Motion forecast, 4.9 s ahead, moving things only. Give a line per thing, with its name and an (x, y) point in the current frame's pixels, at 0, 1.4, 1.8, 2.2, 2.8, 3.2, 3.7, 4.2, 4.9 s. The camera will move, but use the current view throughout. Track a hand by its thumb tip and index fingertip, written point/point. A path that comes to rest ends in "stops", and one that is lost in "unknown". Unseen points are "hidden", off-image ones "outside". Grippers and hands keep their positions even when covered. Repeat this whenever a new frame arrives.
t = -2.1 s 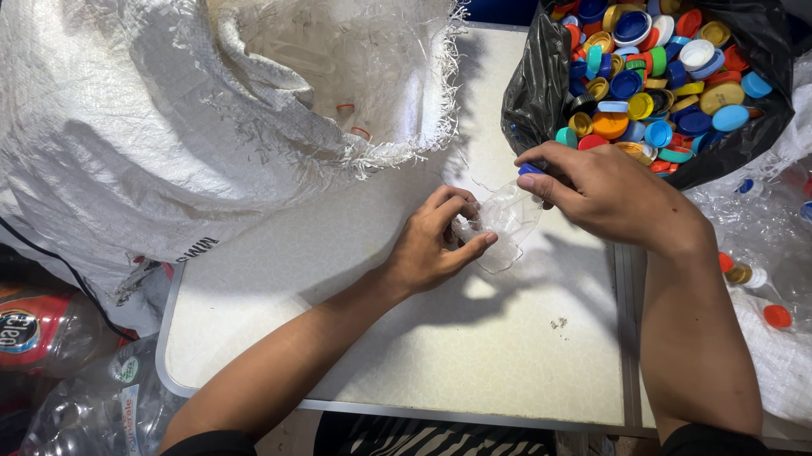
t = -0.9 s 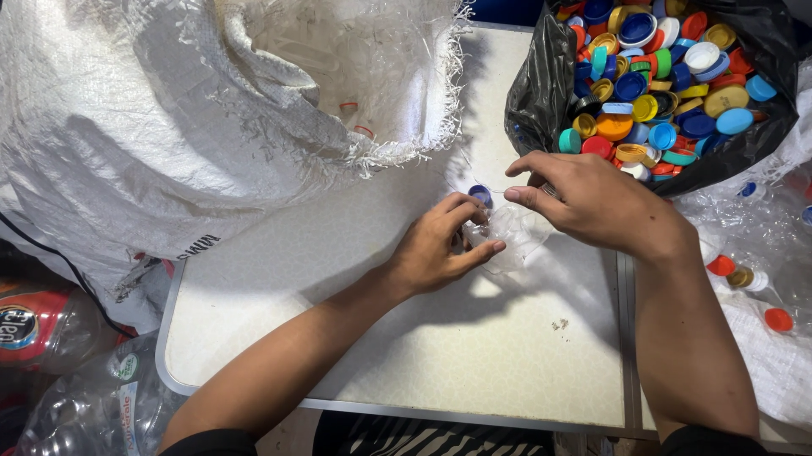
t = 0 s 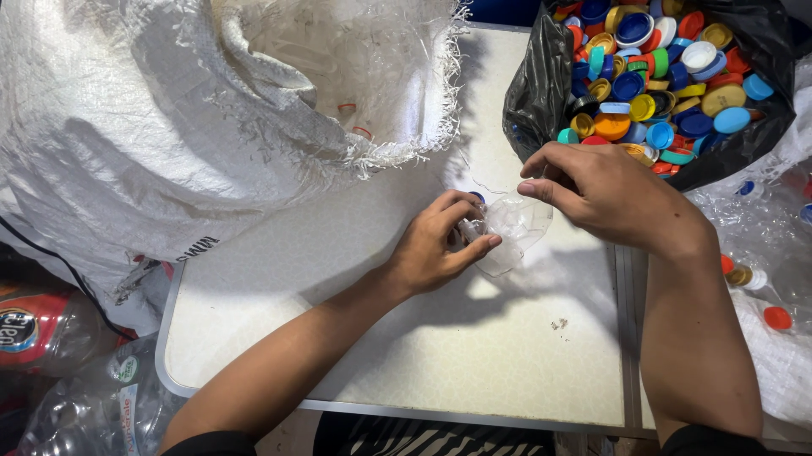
clear plastic bottle: (509, 223) (470, 171) (475, 173) (482, 176) (505, 202) (506, 202) (512, 209) (519, 221) (522, 230)
dark blue bottle cap: (476, 198) hidden (492, 218) (612, 130) (591, 139) (592, 129) (580, 110) stops
left hand: (498, 245)/(480, 223) (454, 196)/(438, 177) (460, 201)/(441, 184) (467, 207)/(449, 194) (486, 230)/(469, 210) (487, 229)/(470, 211) (490, 234)/(474, 209) (500, 246)/(483, 219) (501, 253)/(486, 224)
right hand: (523, 189)/(529, 174) (472, 239)/(474, 200) (489, 233)/(504, 221) (602, 142)/(620, 130) (601, 152)/(620, 127) (593, 147)/(614, 129) (574, 167)/(594, 135) (572, 173)/(597, 136) (553, 162)/(582, 143)

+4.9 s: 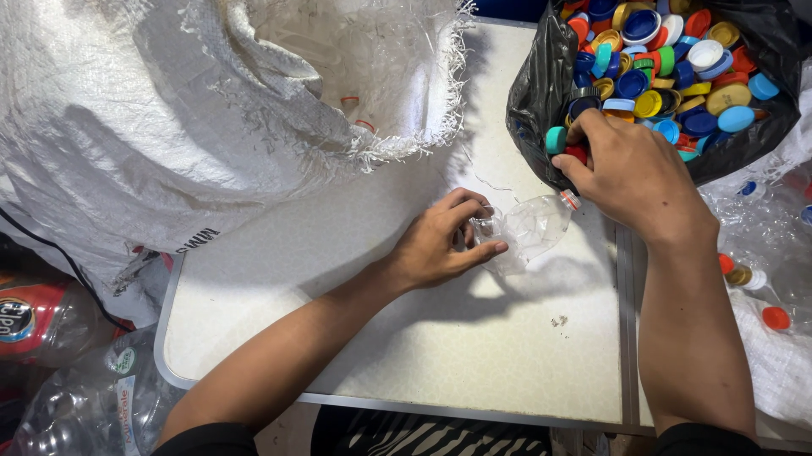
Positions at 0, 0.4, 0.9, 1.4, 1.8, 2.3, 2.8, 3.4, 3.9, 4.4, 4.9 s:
dark blue bottle cap: (582, 108) (582, 108) (582, 108) (579, 115) hidden hidden hidden (563, 133) stops
teal bottle cap: (556, 139) (539, 145) (550, 150) (502, 203) stops
mustard yellow bottle cap: (586, 125) (586, 125) (586, 125) (586, 125) (587, 119) (589, 118) (586, 122) (580, 125) (549, 135) (524, 149) (561, 130)
right hand: (556, 161)/(585, 142) (542, 164)/(563, 149) (563, 163)/(568, 143) (572, 147)/(582, 112) (583, 129)/(602, 110) (592, 124)/(601, 105) (587, 131)/(595, 112) (577, 134)/(592, 126) (547, 146)/(558, 136) (520, 163)/(530, 151) (555, 142)/(570, 133)

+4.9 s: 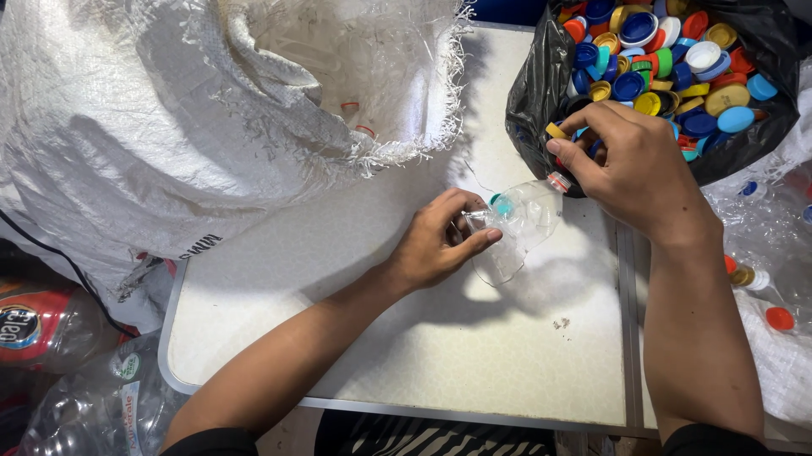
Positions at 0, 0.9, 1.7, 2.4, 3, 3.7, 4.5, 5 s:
clear plastic bottle: (518, 215) (462, 150) (426, 131) (434, 129) (526, 220) (474, 158) (495, 219) (500, 231)
mustard yellow bottle cap: (557, 132) (554, 136) (578, 129) (572, 141) (525, 245) (525, 245) (577, 181) (569, 199)
left hand: (498, 239)/(486, 214) (445, 179)/(440, 178) (409, 163)/(419, 164) (414, 159)/(426, 168) (499, 229)/(485, 203) (456, 188)/(450, 186) (469, 230)/(459, 213) (470, 241)/(457, 229)
right hand: (553, 144)/(567, 135) (548, 148)/(563, 140) (572, 142)/(589, 131) (567, 152)/(584, 143) (564, 157)/(575, 141) (551, 254)/(560, 220) (575, 204)/(585, 167) (562, 222)/(567, 187)

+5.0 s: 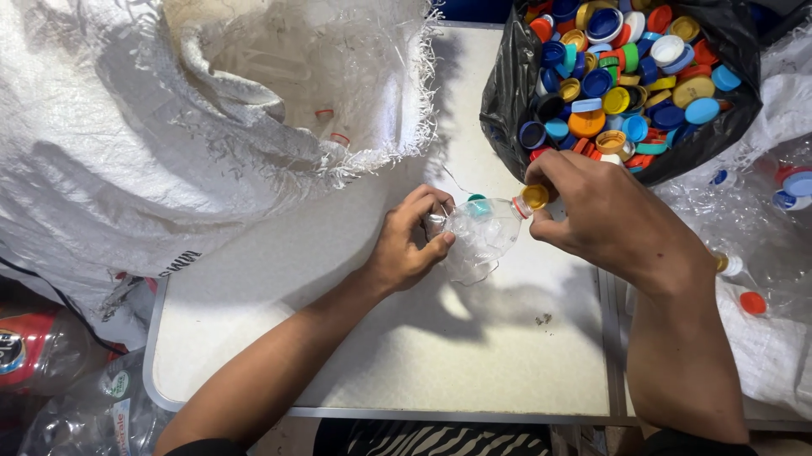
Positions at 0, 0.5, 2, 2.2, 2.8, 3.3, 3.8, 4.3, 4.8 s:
clear plastic bottle: (480, 227) (479, 227) (467, 217) (470, 222) (479, 227) (473, 215) (477, 222) (473, 211) (469, 207)
mustard yellow bottle cap: (535, 195) (532, 201) (509, 187) (511, 194) (520, 212) (511, 190) (667, 176) (764, 168) (718, 209)
left hand: (450, 238)/(438, 227) (448, 238)/(433, 228) (442, 231)/(430, 217) (443, 232)/(433, 218) (447, 240)/(438, 219) (448, 225)/(438, 211) (449, 229)/(435, 216) (449, 225)/(431, 218) (448, 220)/(432, 214)
right hand: (538, 216)/(541, 181) (537, 223)/(533, 188) (520, 185)/(512, 170) (519, 198)/(506, 165) (502, 201)/(513, 198) (508, 204)/(503, 177) (504, 198)/(540, 211) (740, 178)/(769, 164) (735, 111)/(778, 83)

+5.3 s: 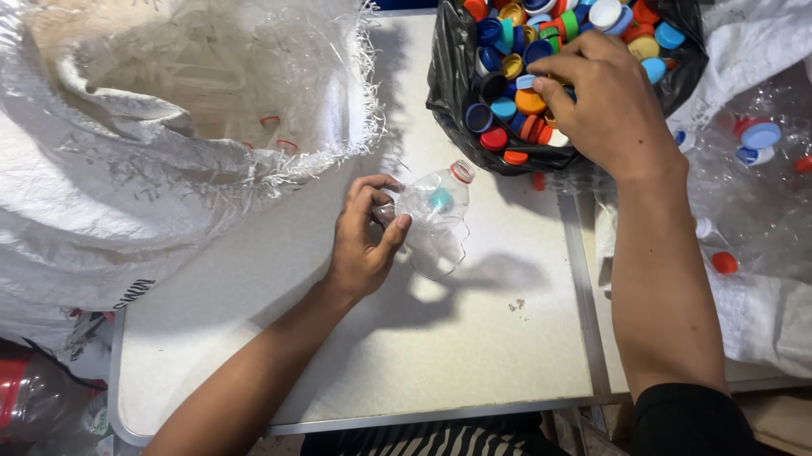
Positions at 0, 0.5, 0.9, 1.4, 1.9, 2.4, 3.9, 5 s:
clear plastic bottle: (430, 201) (430, 202) (432, 202) (431, 203) (432, 203) (437, 206) (447, 220) (450, 222)
tan gold bottle cap: (555, 118) (553, 120) (549, 119) (561, 70) (558, 83) stops
red-orange bottle cap: (532, 128) (532, 128) (532, 128) (532, 128) (532, 128) (534, 118) (489, 165) (492, 169)
left hand: (407, 217)/(390, 214) (407, 218)/(390, 216) (408, 218)/(389, 215) (409, 219)/(392, 216) (409, 219)/(391, 219) (414, 223)/(399, 214) (424, 232)/(410, 218) (433, 235)/(423, 212)
right hand: (540, 82)/(541, 70) (551, 107)/(564, 92) (543, 122)/(559, 99) (559, 73)/(570, 50) (540, 144)/(559, 122) (533, 125)/(548, 95) (488, 182)/(482, 152) (489, 180)/(484, 157)

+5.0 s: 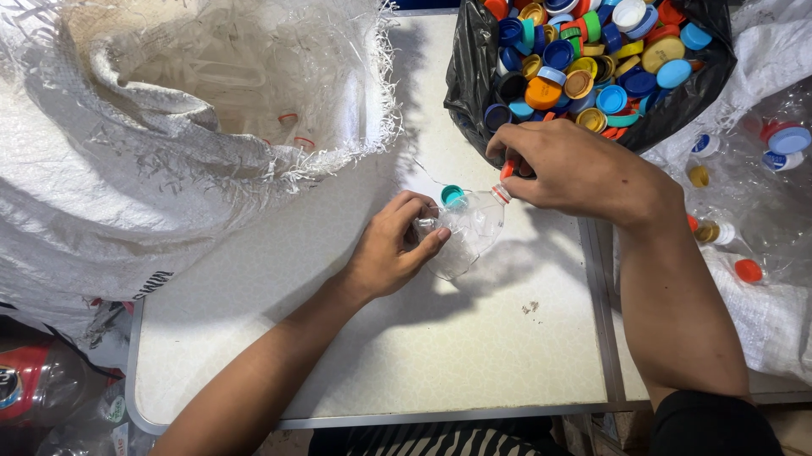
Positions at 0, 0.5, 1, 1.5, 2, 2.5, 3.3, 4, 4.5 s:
right hand: (505, 180)/(500, 156) (506, 178)/(497, 156) (504, 177)/(499, 156) (497, 173)/(497, 156) (510, 176)/(502, 149) (509, 185)/(500, 155) (500, 188)/(495, 160) (490, 178)/(491, 159) (493, 188)/(487, 167)

